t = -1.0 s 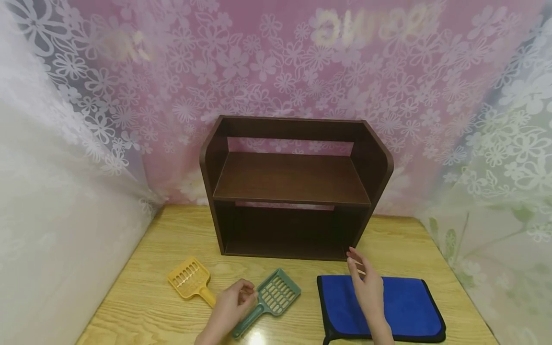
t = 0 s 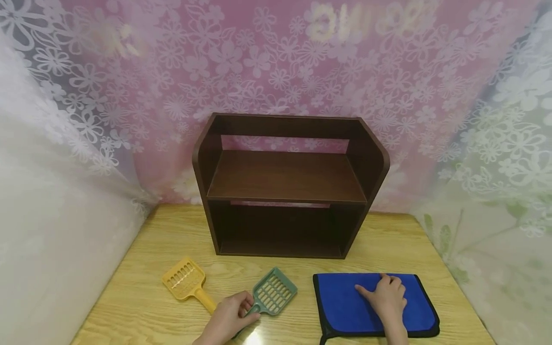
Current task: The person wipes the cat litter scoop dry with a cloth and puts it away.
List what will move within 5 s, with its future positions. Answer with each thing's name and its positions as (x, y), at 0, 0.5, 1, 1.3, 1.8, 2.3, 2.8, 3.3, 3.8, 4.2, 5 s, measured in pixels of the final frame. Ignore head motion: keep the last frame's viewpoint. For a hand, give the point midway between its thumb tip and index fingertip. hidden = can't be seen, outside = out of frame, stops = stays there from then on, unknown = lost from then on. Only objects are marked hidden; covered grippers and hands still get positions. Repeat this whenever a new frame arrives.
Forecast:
green litter scoop: (269, 297) (270, 297) (269, 296) (267, 290) (269, 282) (269, 276) (271, 273) (278, 273) (281, 274) (280, 280) (287, 284)
blue cloth with black trim: (375, 305) (369, 303) (358, 293) (351, 285) (346, 283) (343, 280) (337, 273) (332, 268) (322, 267) (322, 271) (329, 284)
left hand: (264, 310) (264, 312) (262, 308) (263, 301) (265, 294) (259, 281) (259, 280) (265, 279) (273, 280) (277, 285) (279, 288)
right hand: (374, 282) (370, 282) (372, 269) (375, 265) (370, 262) (364, 256) (350, 248) (332, 243) (295, 267) (287, 273) (308, 257)

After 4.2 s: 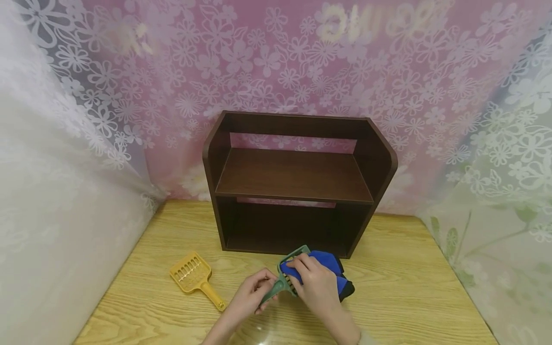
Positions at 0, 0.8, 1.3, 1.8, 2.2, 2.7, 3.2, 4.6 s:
green litter scoop: (285, 276) (292, 281) (287, 268) (290, 272) (288, 268) (287, 265) (284, 263) (286, 270)
blue cloth with black trim: (328, 268) (334, 282) (327, 266) (333, 275) (327, 266) (322, 264) (321, 260) (321, 284)
left hand: (282, 281) (284, 284) (284, 274) (285, 277) (282, 272) (281, 273) (278, 270) (272, 276)
right hand: (293, 269) (314, 255) (297, 269) (307, 262) (302, 268) (301, 273) (302, 272) (333, 248)

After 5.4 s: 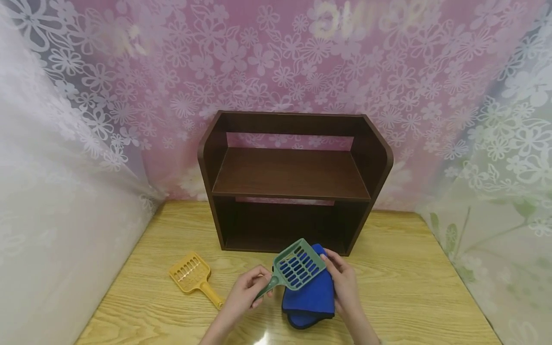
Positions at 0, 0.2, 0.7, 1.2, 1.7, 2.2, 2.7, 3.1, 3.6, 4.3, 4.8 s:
green litter scoop: (291, 270) (295, 276) (284, 263) (282, 257) (283, 253) (285, 251) (283, 251) (282, 253) (288, 263) (291, 282) (291, 283)
blue cloth with black trim: (310, 292) (310, 292) (310, 290) (308, 289) (300, 297) (299, 300) (291, 300) (288, 303) (311, 287) (318, 284) (316, 280)
left hand: (277, 277) (280, 281) (272, 271) (274, 268) (275, 264) (277, 263) (276, 265) (276, 268) (277, 273) (276, 282) (279, 279)
right hand: (327, 251) (327, 248) (327, 254) (324, 255) (310, 266) (313, 265) (307, 267) (306, 271) (333, 254) (329, 254) (325, 252)

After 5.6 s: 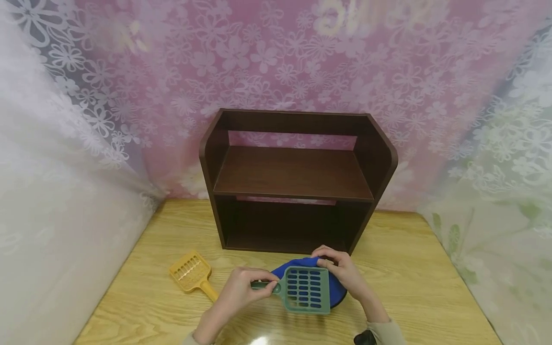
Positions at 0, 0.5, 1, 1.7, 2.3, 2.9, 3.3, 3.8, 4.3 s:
green litter scoop: (295, 288) (300, 287) (302, 285) (283, 269) (289, 264) (287, 256) (282, 253) (289, 264) (279, 257)
blue cloth with black trim: (319, 280) (317, 280) (304, 280) (310, 291) (312, 288) (306, 290) (324, 277) (324, 288) (317, 278)
left hand: (283, 282) (287, 280) (289, 278) (269, 267) (279, 272) (278, 265) (276, 264) (280, 270) (267, 264)
right hand: (321, 257) (321, 258) (315, 255) (323, 258) (328, 251) (325, 257) (335, 247) (316, 253) (330, 242)

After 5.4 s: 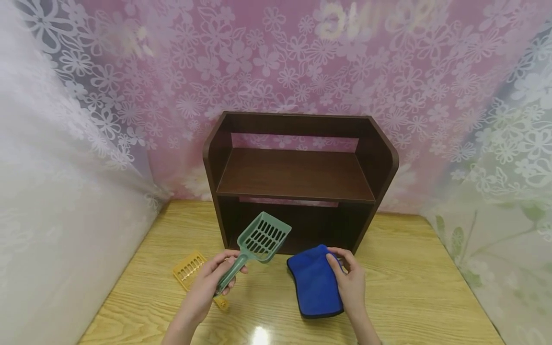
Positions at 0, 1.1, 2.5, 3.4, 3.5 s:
green litter scoop: (256, 244) (250, 181) (251, 161) stops
blue cloth with black trim: (316, 282) (316, 286) (313, 289) stops
left hand: (245, 256) (243, 194) (252, 169) stops
right hand: (334, 252) (333, 255) (330, 261) (325, 262) (325, 262)

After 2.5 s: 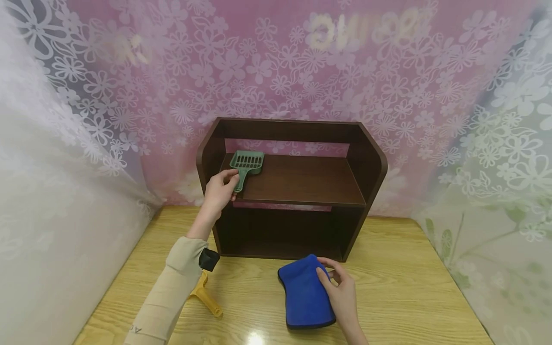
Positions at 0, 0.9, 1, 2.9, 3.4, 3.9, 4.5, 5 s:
yellow litter scoop: (200, 287) (200, 287) (200, 287) (200, 287) (190, 275) (188, 279) (210, 277) (227, 280)

